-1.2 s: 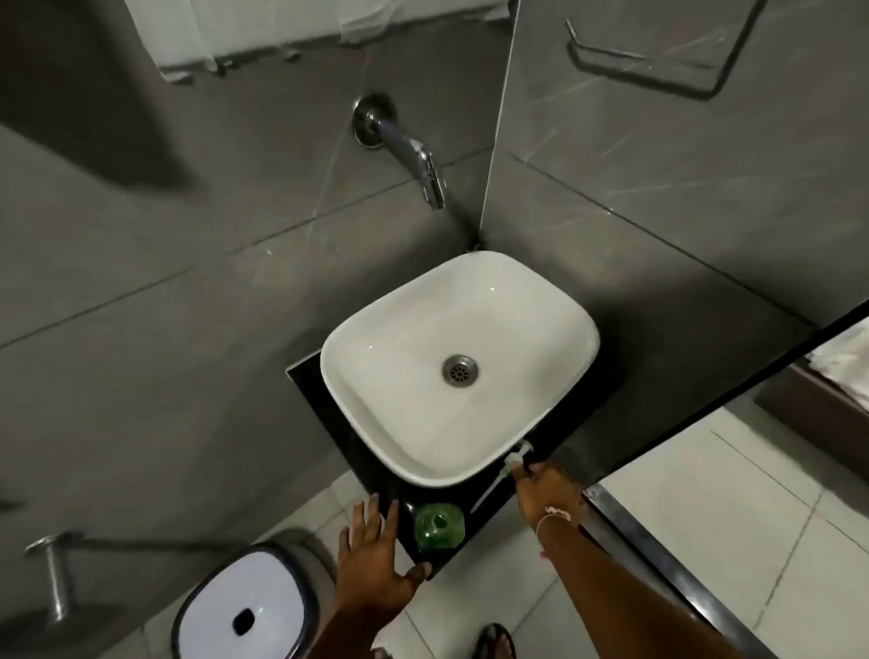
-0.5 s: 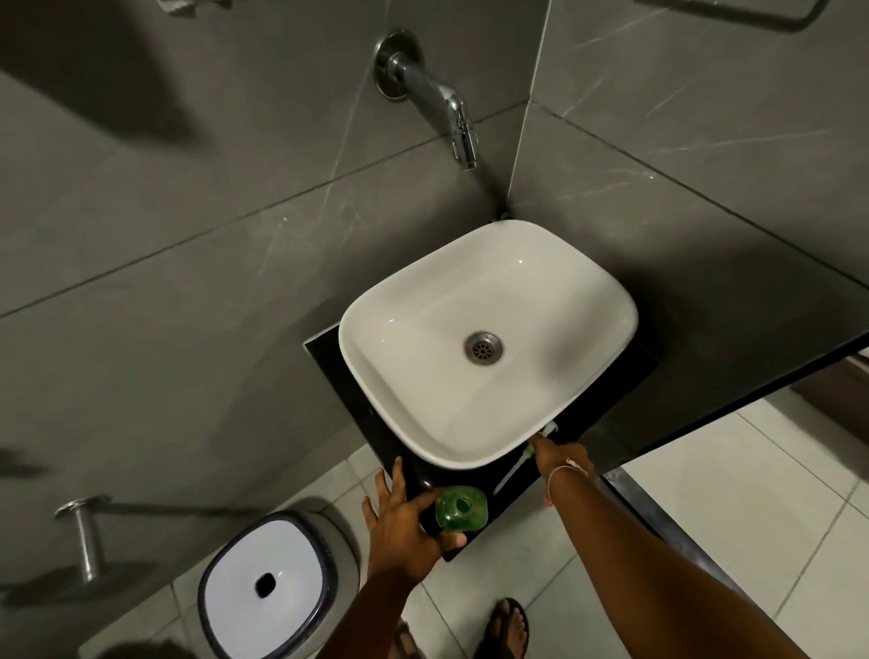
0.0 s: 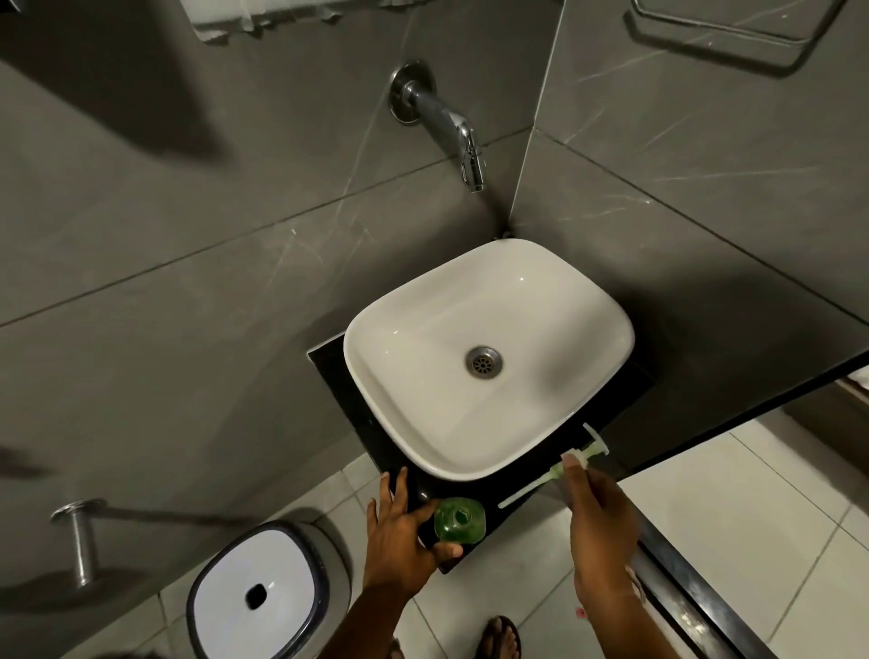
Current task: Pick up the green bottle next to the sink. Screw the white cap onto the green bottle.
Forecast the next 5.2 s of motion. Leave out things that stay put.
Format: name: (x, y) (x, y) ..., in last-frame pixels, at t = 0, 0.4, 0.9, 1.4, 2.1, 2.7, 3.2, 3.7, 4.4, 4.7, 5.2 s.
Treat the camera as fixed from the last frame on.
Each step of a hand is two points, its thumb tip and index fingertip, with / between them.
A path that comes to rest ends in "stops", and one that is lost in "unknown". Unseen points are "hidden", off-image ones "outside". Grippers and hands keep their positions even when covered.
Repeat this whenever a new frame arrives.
white pump cap: (576, 459) (525, 473) (487, 487) (463, 515) (464, 510) (463, 511) stops
left hand: (465, 550)/(446, 500) (463, 549)/(446, 498) (461, 550)/(446, 496) (455, 545)/(443, 496) (453, 545)/(442, 503) (447, 544)/(439, 512) (458, 545)/(441, 500) (450, 543)/(438, 504) (458, 541)/(439, 504) (458, 544)/(440, 506) (451, 543)/(438, 503)
right hand: (572, 459)/(561, 488) (514, 491)/(525, 483) (474, 504)/(487, 490) (449, 536)/(472, 496) (431, 524)/(474, 526) (423, 526)/(470, 526) (446, 527)/(452, 497) (431, 524)/(468, 523) (443, 530)/(459, 512) (446, 531)/(457, 508) (440, 539)/(456, 493)

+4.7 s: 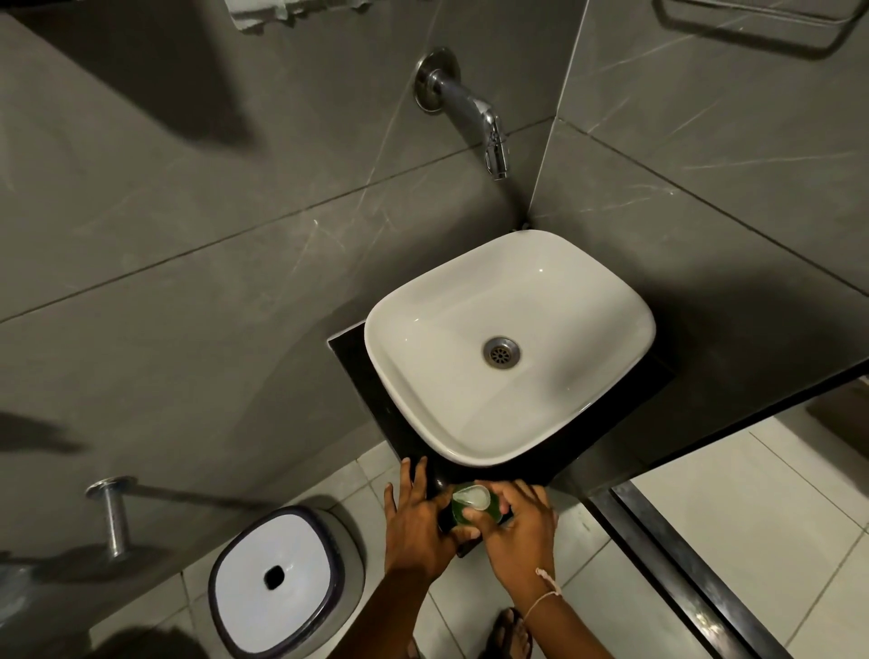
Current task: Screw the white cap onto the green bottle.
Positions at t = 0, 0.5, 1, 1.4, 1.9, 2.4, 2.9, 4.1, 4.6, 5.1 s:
right hand: (464, 514)/(475, 492) (458, 521)/(474, 478) (464, 510)/(482, 495) (447, 508)/(488, 506) (452, 509)/(487, 504) (457, 511)/(489, 500) (452, 504)/(479, 486) (455, 510)/(477, 486) (470, 518)/(480, 488) (482, 502)/(480, 476)

